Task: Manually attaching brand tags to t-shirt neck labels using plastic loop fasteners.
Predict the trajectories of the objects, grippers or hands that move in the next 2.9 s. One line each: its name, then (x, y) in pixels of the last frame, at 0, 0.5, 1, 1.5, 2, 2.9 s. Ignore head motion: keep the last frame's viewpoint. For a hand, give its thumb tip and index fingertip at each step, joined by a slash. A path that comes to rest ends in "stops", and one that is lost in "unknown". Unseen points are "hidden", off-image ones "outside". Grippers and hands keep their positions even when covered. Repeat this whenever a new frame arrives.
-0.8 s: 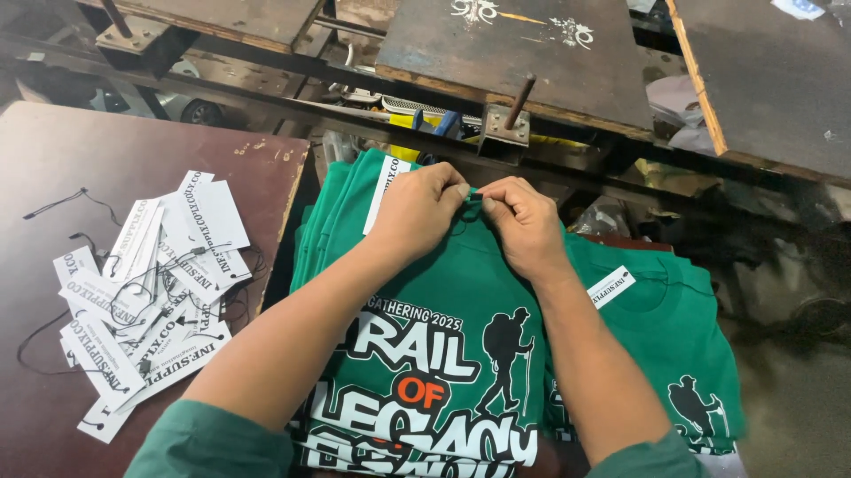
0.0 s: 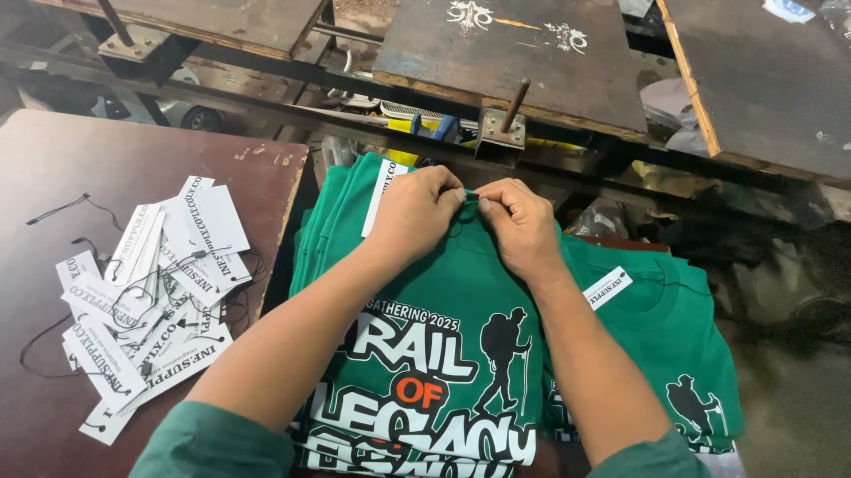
left hand: (455, 190)/(457, 194) (455, 194)/(456, 199) (458, 197)/(458, 200) (463, 202)/(460, 201) (464, 204)/(461, 205) (456, 189)/(464, 169)
right hand: (478, 196)/(476, 204) (476, 198)/(474, 205) (476, 200)/(473, 205) (474, 204)/(471, 206) (476, 200)/(476, 202) (516, 187)/(506, 193)

